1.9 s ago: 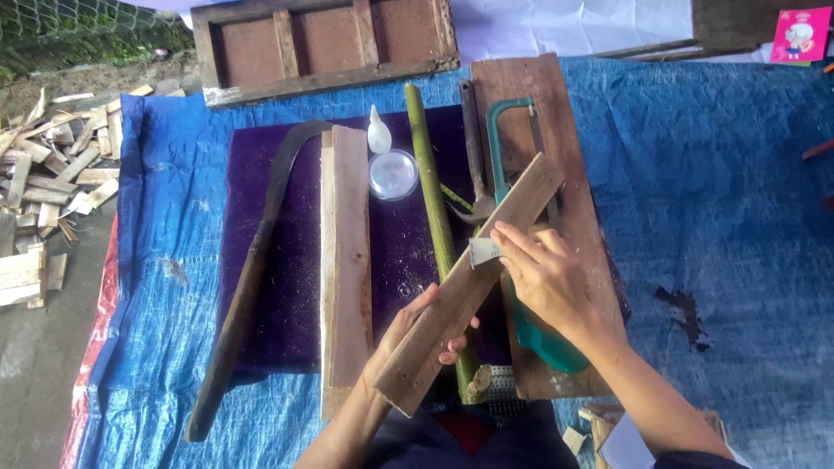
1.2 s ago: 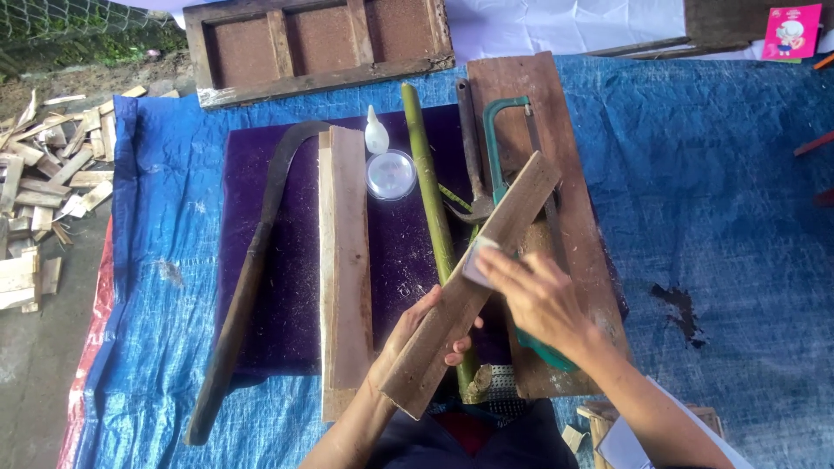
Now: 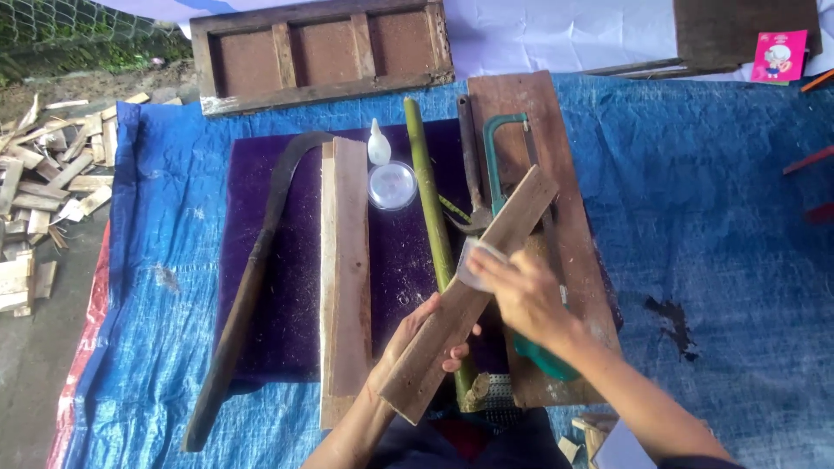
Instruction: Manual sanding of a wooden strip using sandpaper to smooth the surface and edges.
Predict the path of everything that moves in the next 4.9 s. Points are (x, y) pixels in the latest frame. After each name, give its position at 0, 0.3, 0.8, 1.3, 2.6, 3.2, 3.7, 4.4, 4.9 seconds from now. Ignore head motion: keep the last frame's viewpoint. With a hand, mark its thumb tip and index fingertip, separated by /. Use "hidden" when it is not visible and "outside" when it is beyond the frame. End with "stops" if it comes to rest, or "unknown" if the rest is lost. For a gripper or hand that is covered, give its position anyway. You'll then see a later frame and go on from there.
small folded piece of sandpaper: (480, 263) (485, 260) (472, 270) (488, 258) (527, 189) (527, 192) (523, 206) (532, 176) (563, 179)
right hand: (498, 270)/(469, 264) (503, 261)/(468, 249) (493, 283)/(466, 268) (498, 265)/(472, 252) (538, 208)/(524, 177) (537, 210)/(523, 179) (531, 220)/(514, 191) (542, 190)/(531, 164) (572, 196)/(562, 178)

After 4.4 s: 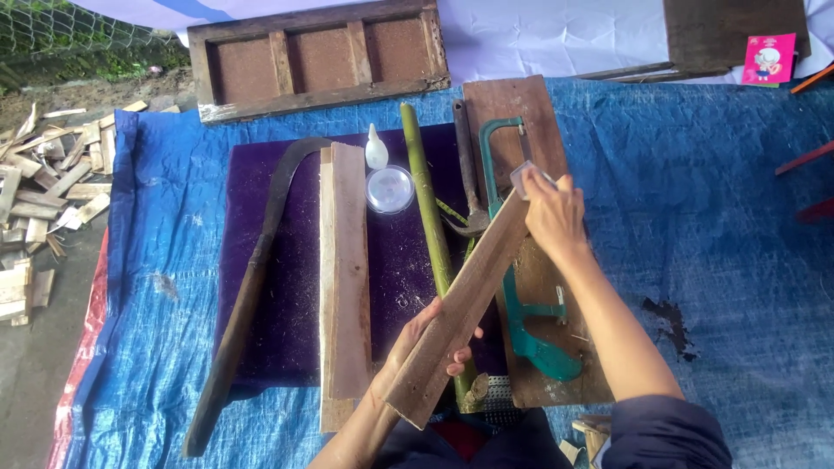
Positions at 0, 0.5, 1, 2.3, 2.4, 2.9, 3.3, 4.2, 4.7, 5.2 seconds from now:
small folded piece of sandpaper: (528, 180) (558, 182) (530, 204) (487, 251) (460, 290) (468, 279) (498, 243) (528, 189) stops
left hand: (441, 300)/(480, 314) (441, 299)/(478, 308) (442, 298)/(480, 308) (438, 298)/(476, 305) (438, 299)/(462, 311) (436, 298)/(469, 307) (437, 298)/(479, 309) stops
right hand: (538, 193)/(527, 167) (568, 199)/(558, 181) (545, 226)/(526, 200) (501, 262)/(479, 245) (485, 301)/(445, 294) (491, 298)/(455, 275) (517, 259)/(494, 237) (546, 205)/(523, 183) (538, 211)/(518, 184) (539, 208)/(519, 181)

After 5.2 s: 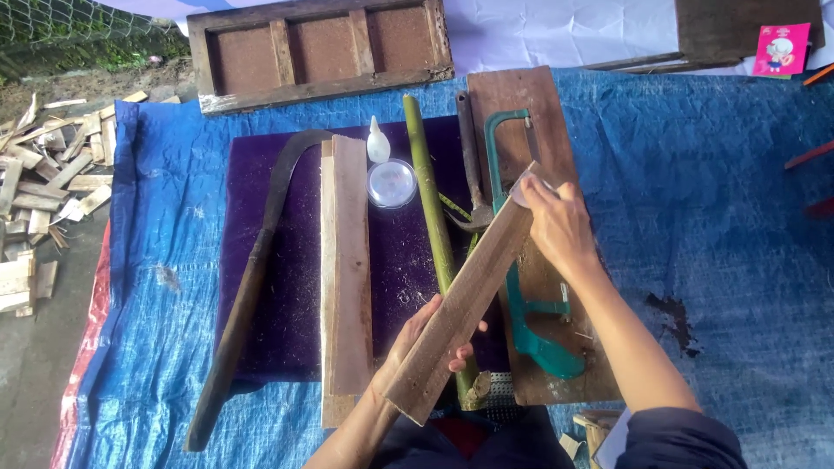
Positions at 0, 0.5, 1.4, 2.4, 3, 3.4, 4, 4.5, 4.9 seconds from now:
small folded piece of sandpaper: (529, 190) (517, 215) (533, 178) (524, 233) (534, 227) (519, 254) (532, 223) stops
left hand: (441, 296)/(481, 305) (442, 296)/(482, 305) (444, 296)/(484, 302) (461, 334)/(471, 300) (468, 340)/(476, 297) stops
right hand: (545, 204)/(525, 176) (533, 231)/(510, 203) (547, 193)/(529, 169) (545, 248)/(518, 235) (548, 245)/(528, 229) (529, 270)/(512, 246) (544, 246)/(531, 211) (548, 241)/(533, 212) (549, 242)/(530, 214)

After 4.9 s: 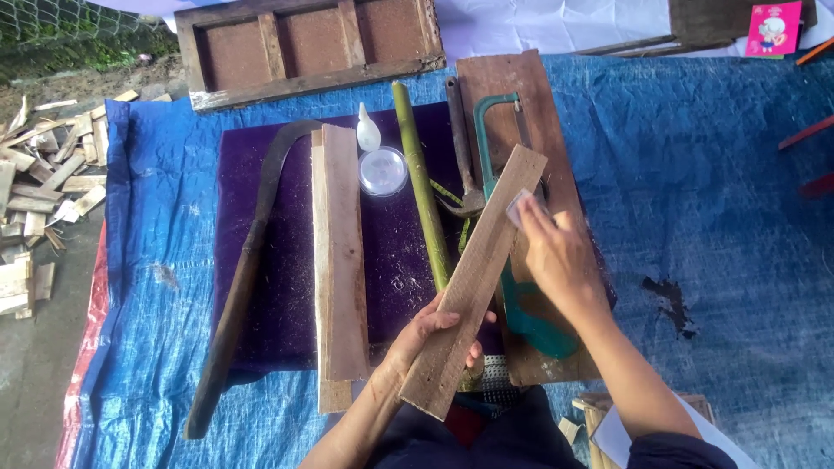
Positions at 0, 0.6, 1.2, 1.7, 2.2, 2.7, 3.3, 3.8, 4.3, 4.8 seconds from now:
flat brown wooden strip: (474, 280) (474, 282) (470, 279) (479, 277) (478, 277) (469, 277) (475, 270) (475, 269) (471, 266) (474, 253)
small folded piece of sandpaper: (521, 208) (517, 205) (542, 196) (542, 209) (538, 210) (519, 216) (526, 204) (527, 190) (542, 147) (533, 178)
left hand: (460, 320)/(478, 286) (457, 319)/(476, 285) (453, 310)/(469, 285) (458, 303)/(470, 288) (460, 304)/(475, 295) (436, 288)/(481, 302) (451, 294)/(469, 264) (449, 289)/(478, 275) (446, 289)/(480, 276) (451, 268)/(457, 242)
right hand: (538, 224)/(518, 196) (537, 231)/(512, 195) (555, 219)/(537, 197) (564, 232)/(549, 194) (562, 226)/(533, 179) (539, 237)/(512, 218) (545, 223)/(524, 200) (543, 205)/(523, 182) (556, 170)/(540, 138) (547, 199)/(527, 179)

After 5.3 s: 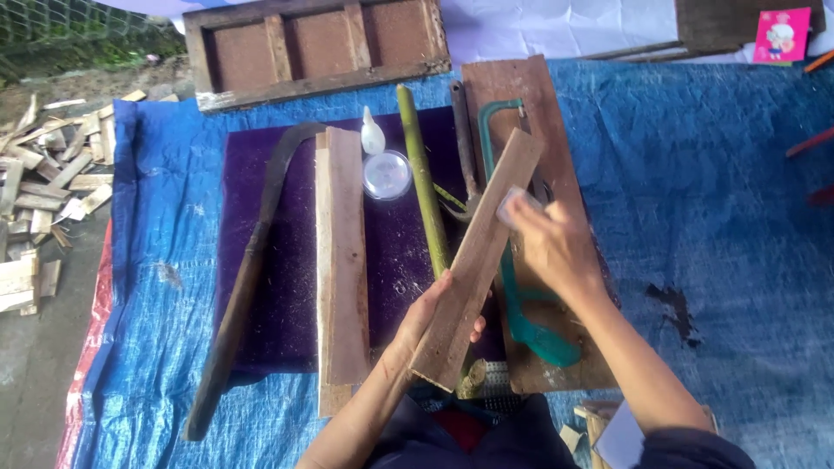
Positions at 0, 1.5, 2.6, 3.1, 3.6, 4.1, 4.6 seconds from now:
flat brown wooden strip: (477, 258) (472, 259) (472, 254) (473, 253) (472, 254) (473, 250) (496, 260)
small folded piece of sandpaper: (515, 207) (487, 206) (470, 234) (505, 169) (508, 176) (553, 119) (566, 172)
left hand: (453, 271)/(477, 282) (447, 273)/(470, 281) (440, 265)/(466, 280) (441, 266)/(466, 278) (438, 266)/(479, 278) (441, 266)/(482, 275) (472, 291)/(481, 268)
right hand: (529, 225)/(509, 211) (497, 224)/(481, 211) (483, 248)/(465, 237) (519, 178)/(500, 172) (531, 188)/(501, 171) (567, 142)/(552, 116) (567, 187)/(561, 183)

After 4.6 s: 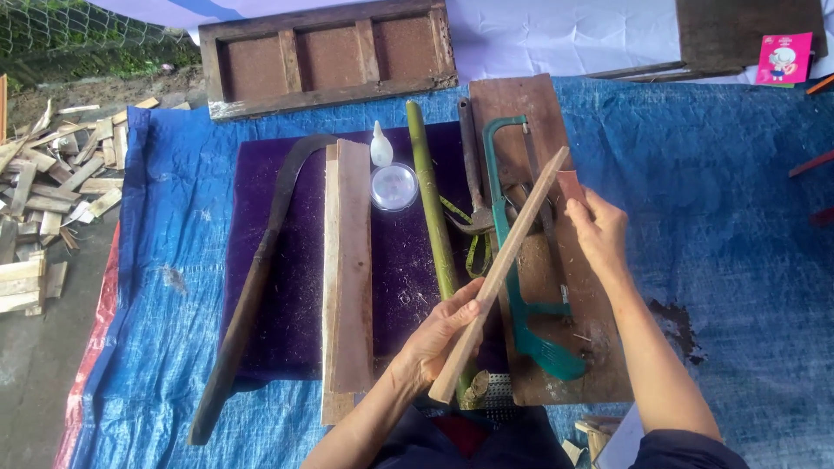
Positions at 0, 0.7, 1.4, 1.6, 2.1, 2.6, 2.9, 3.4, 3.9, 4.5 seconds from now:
flat brown wooden strip: (500, 274) (498, 250) (476, 263) (477, 267) (477, 266) stops
small folded piece of sandpaper: (569, 189) (567, 229) (505, 238) (488, 254) (459, 292) (456, 278) (459, 285) (478, 259) (434, 335) (427, 328)
left hand: (476, 304)/(485, 281) (475, 274)/(499, 267) (428, 285)/(479, 295) (430, 288)/(483, 304) (434, 296)/(468, 303) (435, 292)/(463, 304) (437, 296)/(465, 308) (436, 291)/(464, 305) (435, 296)/(455, 308) (429, 298)/(443, 308)
right hand: (570, 203)/(564, 199) (566, 242)/(561, 228) (510, 256)/(500, 241) (497, 269)/(477, 256) (471, 304)/(449, 299) (470, 291)/(450, 288) (470, 299)/(452, 293) (491, 269)/(476, 261) (458, 345)/(428, 336) (447, 341)/(425, 337)

